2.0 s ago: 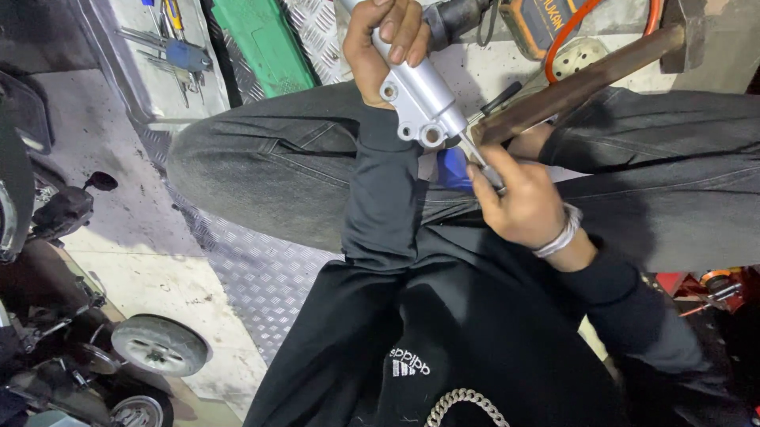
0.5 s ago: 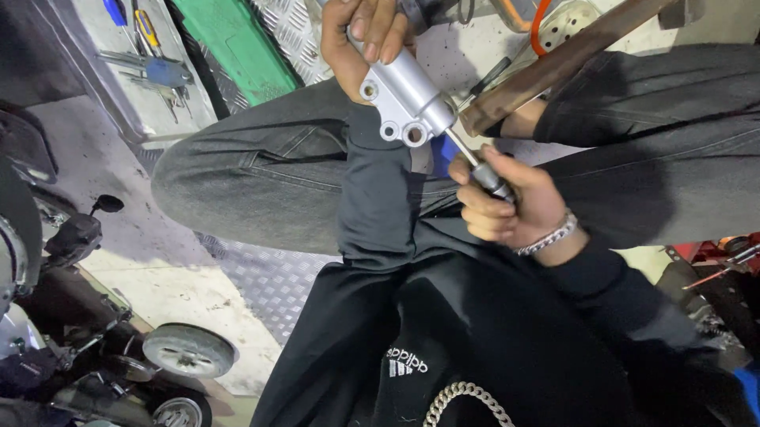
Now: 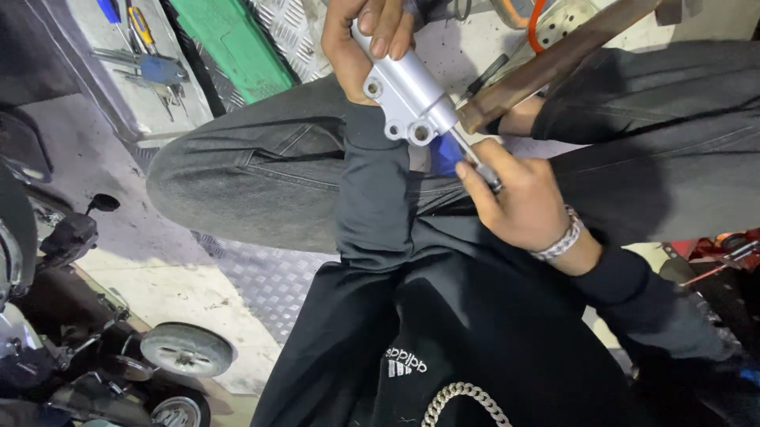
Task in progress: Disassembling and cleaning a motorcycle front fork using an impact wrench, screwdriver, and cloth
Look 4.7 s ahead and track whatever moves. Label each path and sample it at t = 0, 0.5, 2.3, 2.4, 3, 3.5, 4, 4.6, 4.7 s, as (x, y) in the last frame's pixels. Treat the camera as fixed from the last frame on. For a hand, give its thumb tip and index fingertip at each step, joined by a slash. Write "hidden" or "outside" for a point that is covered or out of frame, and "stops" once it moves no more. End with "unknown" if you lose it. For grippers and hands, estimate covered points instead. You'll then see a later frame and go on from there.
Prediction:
silver motorcycle fork leg: (401, 77) (393, 80) hidden (379, 65) (371, 77) (392, 74) (393, 67) outside outside
black-handled screwdriver: (479, 165) (476, 166) (490, 174) (490, 167) (481, 160) (488, 156) (482, 160) (498, 148) (502, 143)
left hand: (361, 2)/(356, 25) (348, 5)/(341, 31) unknown
right hand: (462, 168)/(471, 166) (463, 166)/(466, 171) (489, 177)/(493, 167) (488, 175)/(495, 161) (469, 165)/(486, 154) (477, 159)/(483, 148) (470, 159)/(475, 158) (489, 147)/(494, 150) (492, 140)/(498, 133)

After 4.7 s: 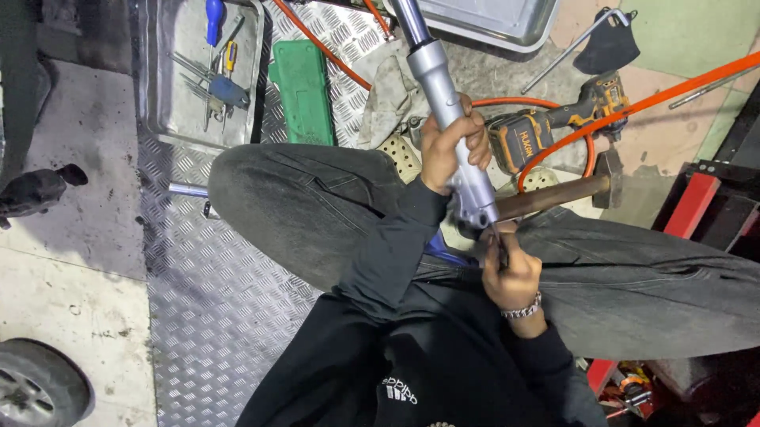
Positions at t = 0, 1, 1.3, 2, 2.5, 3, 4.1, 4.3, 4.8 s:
silver motorcycle fork leg: (446, 107) (447, 113) (437, 123) (445, 162) (447, 166) (443, 161) (401, 93) (418, 114) (539, 89)
black-handled screwdriver: (499, 247) (506, 253) (498, 265) (492, 248) (494, 243) (494, 236) (554, 203) (557, 193) (555, 180)
wooden-handled sledgehammer: (564, 193) (564, 193) (564, 193) (564, 193) (564, 193) (564, 193) (548, 200) (543, 203) (543, 206)
grey cloth rag: (389, 97) (389, 97) (389, 97) (389, 97) (389, 97) (389, 97) (389, 97) (468, 96) (595, 85)
left hand: (478, 122)/(472, 110) (485, 139)/(481, 124) (470, 132)/(461, 120) (438, 112)/(435, 125) (434, 112)/(433, 127) (432, 116)/(435, 117) (415, 107)/(401, 94) (440, 102)/(431, 92) (551, 68)/(545, 56)
right hand: (492, 242)/(497, 239) (502, 250)/(497, 262) (503, 254)/(490, 264) (498, 243)/(478, 255) (496, 236)/(475, 247) (477, 243)/(476, 237) (530, 193)/(542, 197) (539, 180)/(548, 185) (532, 179)/(534, 178)

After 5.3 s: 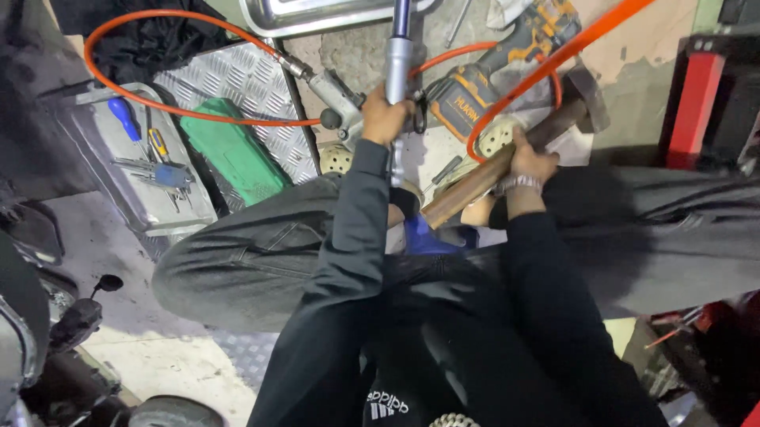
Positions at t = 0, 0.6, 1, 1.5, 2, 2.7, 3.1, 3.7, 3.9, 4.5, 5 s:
silver motorcycle fork leg: (398, 77) (486, 54) (460, 42) (455, 79) (469, 111) (478, 139) (485, 149) (444, 161) (448, 157) (462, 127) (427, 137)
wooden-handled sledgehammer: (522, 151) (549, 84) (564, 146) stops
long L-shaped hex key: (457, 21) (457, 21) (457, 21) (457, 21) (457, 21) hidden hidden (405, 201) (410, 198) (439, 192) (432, 233)
orange and black cordless impact wrench: (496, 71) (532, 43) (521, 28) stops
round metal fork cap: hidden hidden hidden (456, 64) (492, 139) (486, 155) (488, 148) (449, 157) (452, 153) (476, 132) (439, 150)
left hand: (421, 106)/(406, 86) (492, 82)/(483, 70) (479, 71)/(470, 52) (454, 96)/(456, 74) outside outside outside/(406, 9) (347, 226)/(360, 199) (349, 222)/(365, 197) (391, 250)/(401, 205) (507, 170)/(495, 177)
right hand: (516, 129)/(544, 146) (537, 75)/(571, 77) (593, 33)/(634, 26) (417, 61)/(429, 32) (454, 125)/(463, 127) (457, 135)/(465, 144) (453, 134)/(462, 145) (411, 145)/(439, 162) (417, 137)/(441, 162) (439, 91)/(449, 134) (360, 172)/(375, 182)

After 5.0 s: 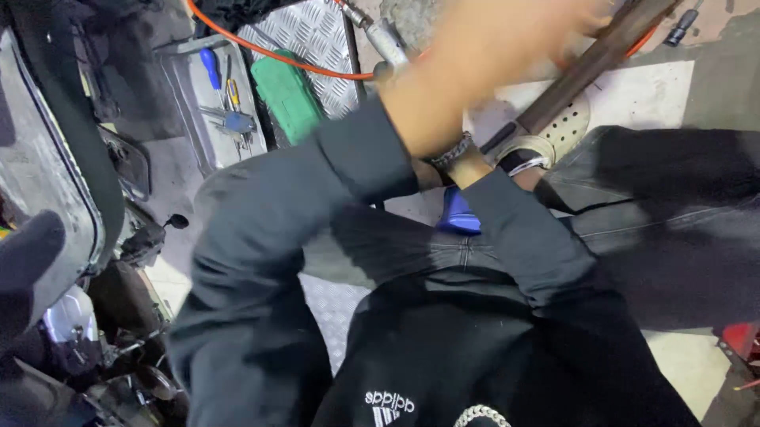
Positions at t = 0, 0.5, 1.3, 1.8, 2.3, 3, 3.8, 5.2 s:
silver motorcycle fork leg: (463, 63) (429, 75) (458, 61) (478, 51) (474, 74) (472, 70) hidden hidden
long L-shaped hex key: (442, 139) (434, 179) (554, 137) (426, 148) (415, 127) (399, 97) (565, 120) outside
round metal fork cap: (467, 56) (428, 75) (456, 60) (475, 50) (471, 58) (466, 69) hidden hidden
left hand: (537, 68)/(523, 78) (404, 218)/(409, 211) (485, 126)/(469, 115) (369, 182)/(394, 175) unknown
right hand: (393, 105)/(407, 119) (406, 46)/(421, 79) (401, 65)/(416, 90) (443, 22)/(467, 64) (435, 47)/(444, 76) (432, 43)/(460, 79) (404, 53)/(428, 84) (417, 86)/(418, 90)

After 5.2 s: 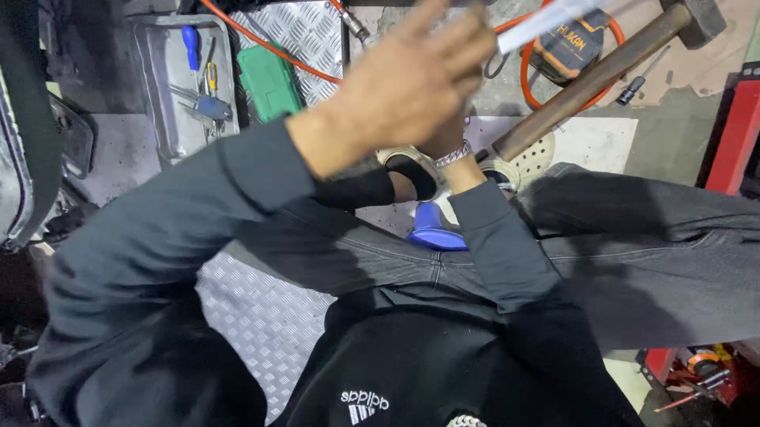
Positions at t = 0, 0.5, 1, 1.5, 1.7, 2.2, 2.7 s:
silver motorcycle fork leg: hidden (469, 94) (476, 90) (469, 80) (461, 85) (485, 99) (468, 72)
long L-shaped hex key: (540, 24) (312, 26) (314, 32) (328, 50) stops
left hand: (455, 102)/(476, 81) (303, 43)/(309, 34) (353, 74)/(346, 72) (424, 3)/(408, 19) (422, 10)/(409, 26) (413, 22)/(402, 11) (553, 21)/outside
right hand: (417, 97)/(417, 100) (443, 58)/(461, 97) (457, 53)/(470, 96) (465, 66)/(468, 89) (458, 66)/(467, 104) (470, 67)/(471, 103) (462, 66)/(475, 105)

